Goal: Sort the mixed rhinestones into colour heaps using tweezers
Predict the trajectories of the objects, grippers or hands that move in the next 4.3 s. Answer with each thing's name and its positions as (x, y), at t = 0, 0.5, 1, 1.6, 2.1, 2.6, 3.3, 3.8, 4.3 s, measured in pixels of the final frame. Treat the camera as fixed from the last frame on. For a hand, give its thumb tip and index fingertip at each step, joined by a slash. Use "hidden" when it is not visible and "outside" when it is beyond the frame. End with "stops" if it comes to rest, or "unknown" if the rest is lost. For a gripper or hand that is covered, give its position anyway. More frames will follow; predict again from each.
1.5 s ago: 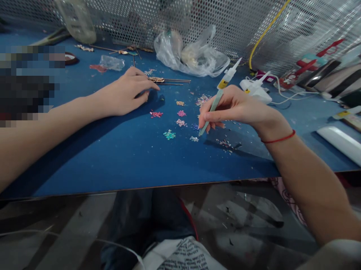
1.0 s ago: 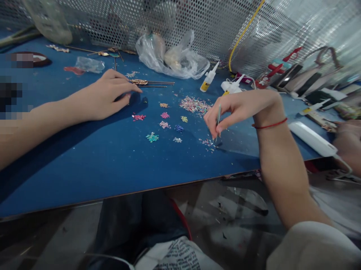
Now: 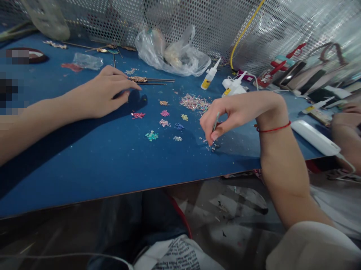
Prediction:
pale green tweezers: (215, 128) (212, 126) (201, 126) (202, 125) (199, 129) (195, 133) (200, 129) (211, 125) (205, 125)
right hand: (212, 144)/(211, 147) (208, 144)/(210, 145) (199, 138)/(204, 142) (203, 135)/(205, 140) (195, 142)/(204, 140) (191, 145)/(209, 138) (196, 141)/(206, 138) (203, 141)/(211, 135) (196, 141)/(207, 137)

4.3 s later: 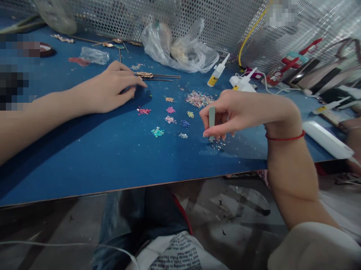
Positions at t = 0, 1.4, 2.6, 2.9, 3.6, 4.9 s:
pale green tweezers: (212, 122) (197, 114) (220, 129) (214, 119) (223, 124) (241, 109)
right hand: (203, 138)/(214, 135) (186, 131)/(194, 129) (219, 147)/(218, 143) (210, 132)/(210, 131) (217, 140)/(217, 131) (227, 123)/(225, 130)

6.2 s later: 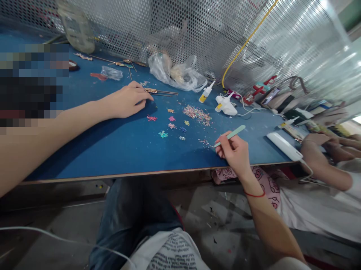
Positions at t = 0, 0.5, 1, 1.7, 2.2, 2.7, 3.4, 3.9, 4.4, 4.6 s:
pale green tweezers: (229, 137) (197, 103) (199, 103) (210, 121) (221, 131) (219, 136) (216, 136) (157, 92) (145, 91) (146, 92)
left hand: (148, 101)/(152, 102) (148, 102)/(152, 102) (149, 103)/(153, 103) (149, 103)/(153, 103) (148, 103)/(153, 103) (148, 103)/(152, 102) (149, 103)/(153, 103) (131, 90)/(141, 86) (127, 87)/(139, 85) (127, 87)/(138, 85)
right hand: (219, 134)/(218, 143) (188, 106)/(190, 115) (189, 107)/(190, 115) (202, 130)/(202, 136) (212, 134)/(210, 141) (208, 139)/(206, 146) (204, 139)/(202, 143) (148, 97)/(153, 104) (134, 96)/(141, 102) (134, 96)/(141, 102)

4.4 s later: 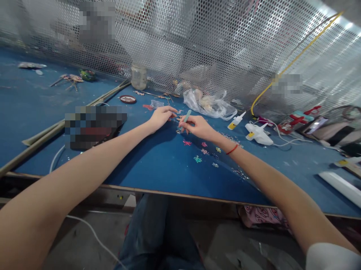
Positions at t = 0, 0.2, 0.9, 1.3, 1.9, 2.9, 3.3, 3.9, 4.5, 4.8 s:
pale green tweezers: (186, 119) (187, 120) (263, 162) (256, 166) (253, 164) (262, 162) (223, 148) (210, 149) (259, 155) (252, 158)
left hand: (169, 115)/(178, 113) (169, 114)/(177, 112) (179, 121)/(180, 112) (181, 124)/(183, 115) (179, 120)/(181, 114) stops
right hand: (178, 123)/(180, 127) (178, 124)/(180, 127) (251, 162)/(245, 168) (244, 167)/(239, 169) (242, 166)/(239, 171) (249, 163)/(243, 169) (216, 150)/(213, 156) (204, 151)/(203, 156) (248, 156)/(244, 164) (245, 159)/(240, 167)

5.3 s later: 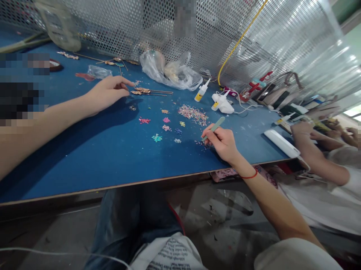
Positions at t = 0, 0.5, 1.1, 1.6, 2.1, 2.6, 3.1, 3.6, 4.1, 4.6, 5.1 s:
pale green tweezers: (214, 128) (209, 130) (216, 125) (157, 115) (162, 119) (167, 123) (166, 120) (186, 111) (216, 119) (206, 104) (206, 106)
left hand: (129, 93)/(134, 87) (129, 93)/(134, 88) (130, 93)/(135, 89) (128, 94)/(134, 90) (127, 95)/(135, 90) (127, 96)/(135, 91) (126, 95)/(134, 91) (126, 96)/(134, 91) (133, 87)/(139, 88) (180, 111)/(182, 116) (175, 114)/(181, 118)
right hand: (204, 131)/(201, 139) (202, 132)/(200, 140) (208, 126)/(205, 134) (147, 119)/(157, 131) (151, 126)/(158, 134) (159, 128)/(160, 133) (158, 124)/(160, 130) (170, 124)/(177, 121) (202, 121)/(204, 123) (191, 102)/(191, 112) (188, 105)/(191, 113)

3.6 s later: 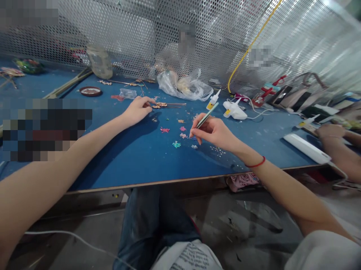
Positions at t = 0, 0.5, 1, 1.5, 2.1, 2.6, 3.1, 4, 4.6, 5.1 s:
pale green tweezers: (204, 120) (231, 125) (221, 113) (221, 114) (218, 117) (222, 114) (225, 113) (225, 113) (238, 136) (231, 136)
left hand: (149, 109)/(155, 105) (157, 102)/(161, 103) (198, 120)/(199, 124) (193, 123)/(198, 126) (187, 124)/(192, 130) (185, 119)/(191, 120) (208, 128)/(206, 127) (181, 105)/(177, 116) (207, 163)/(191, 171) (209, 163)/(189, 173)
right hand: (191, 131)/(196, 129) (218, 128)/(220, 130) (208, 112)/(207, 120) (205, 115)/(207, 121) (201, 119)/(204, 123) (207, 114)/(208, 120) (214, 111)/(212, 117) (215, 110)/(211, 118) (231, 133)/(228, 142) (221, 137)/(222, 145)

